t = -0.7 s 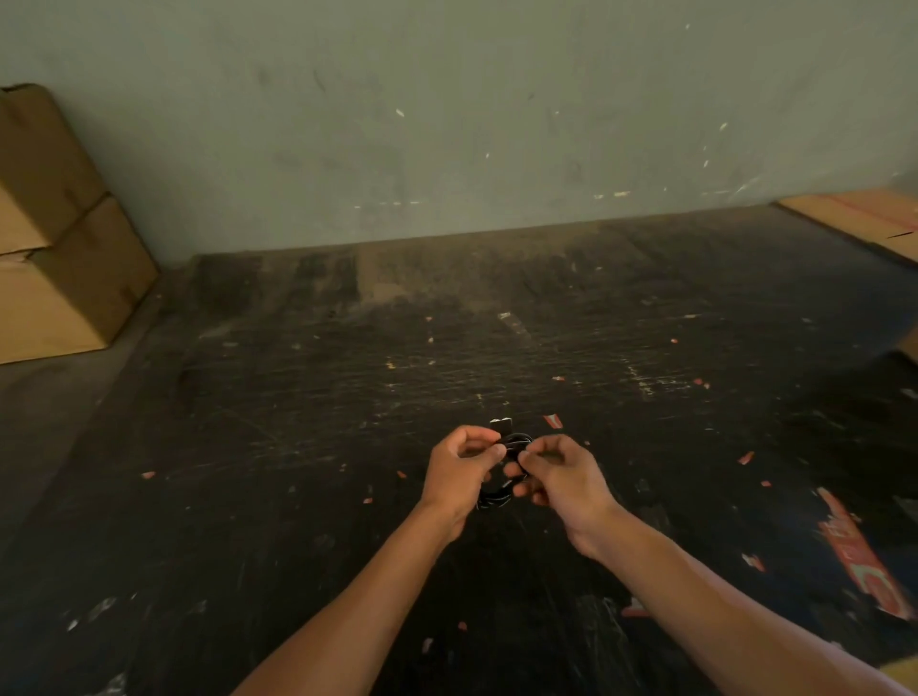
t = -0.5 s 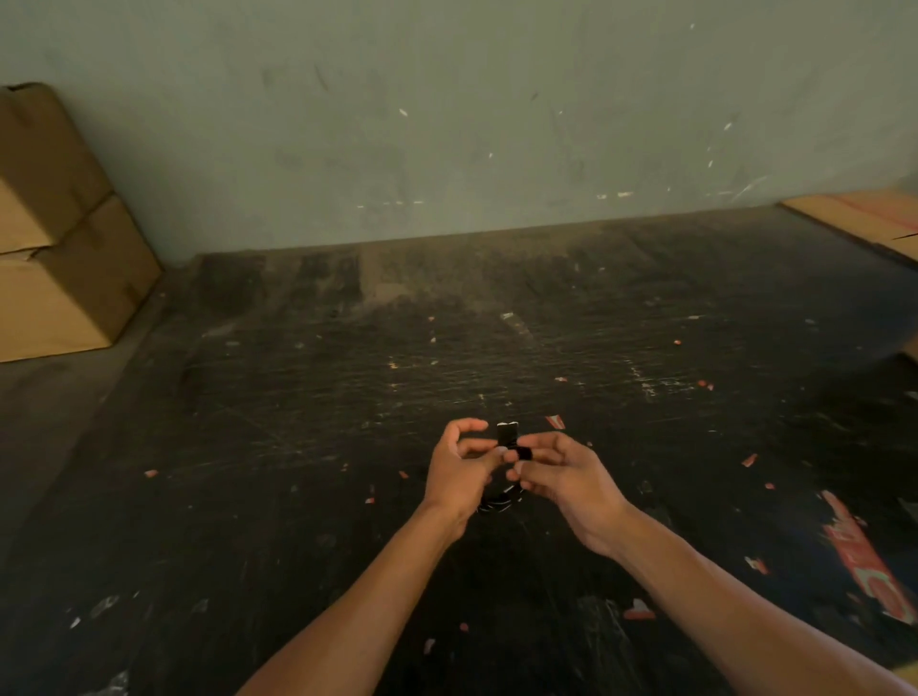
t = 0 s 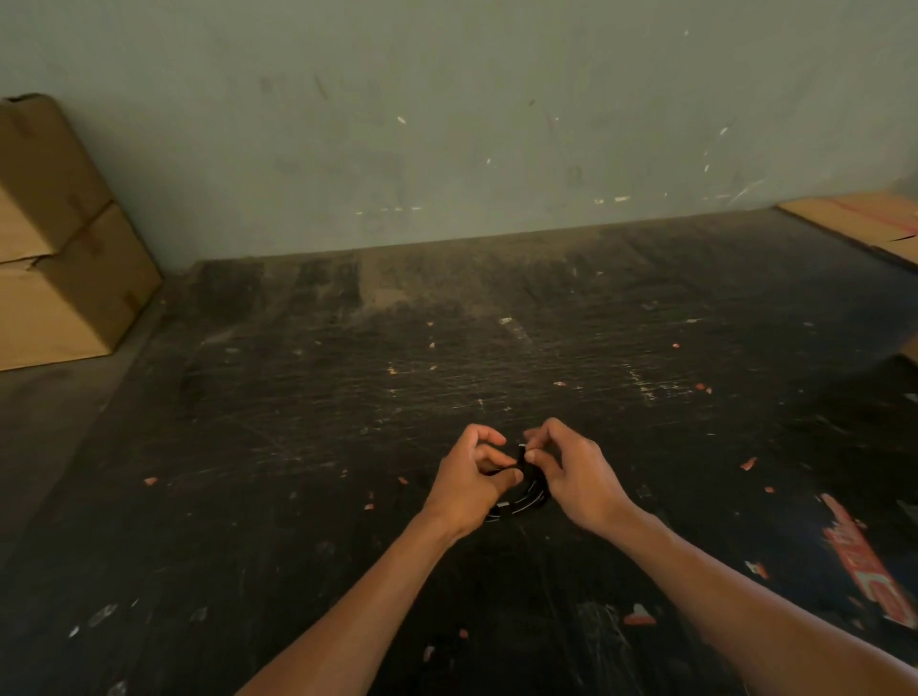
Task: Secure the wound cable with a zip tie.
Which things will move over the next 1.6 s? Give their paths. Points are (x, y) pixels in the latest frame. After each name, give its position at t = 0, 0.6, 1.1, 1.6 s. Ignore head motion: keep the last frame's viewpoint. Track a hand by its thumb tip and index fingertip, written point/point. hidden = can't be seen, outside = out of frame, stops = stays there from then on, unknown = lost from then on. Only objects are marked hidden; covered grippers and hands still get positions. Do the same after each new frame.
coiled black cable with tie: (515, 489) (519, 494) (501, 464) (464, 484)
left hand: (520, 474)/(507, 440) (521, 462)/(503, 435) (475, 474)/(460, 454) (439, 487)/(438, 466)
right hand: (531, 453)/(526, 450) (535, 445)/(524, 440) (547, 443)/(531, 432) (495, 483)/(491, 464)

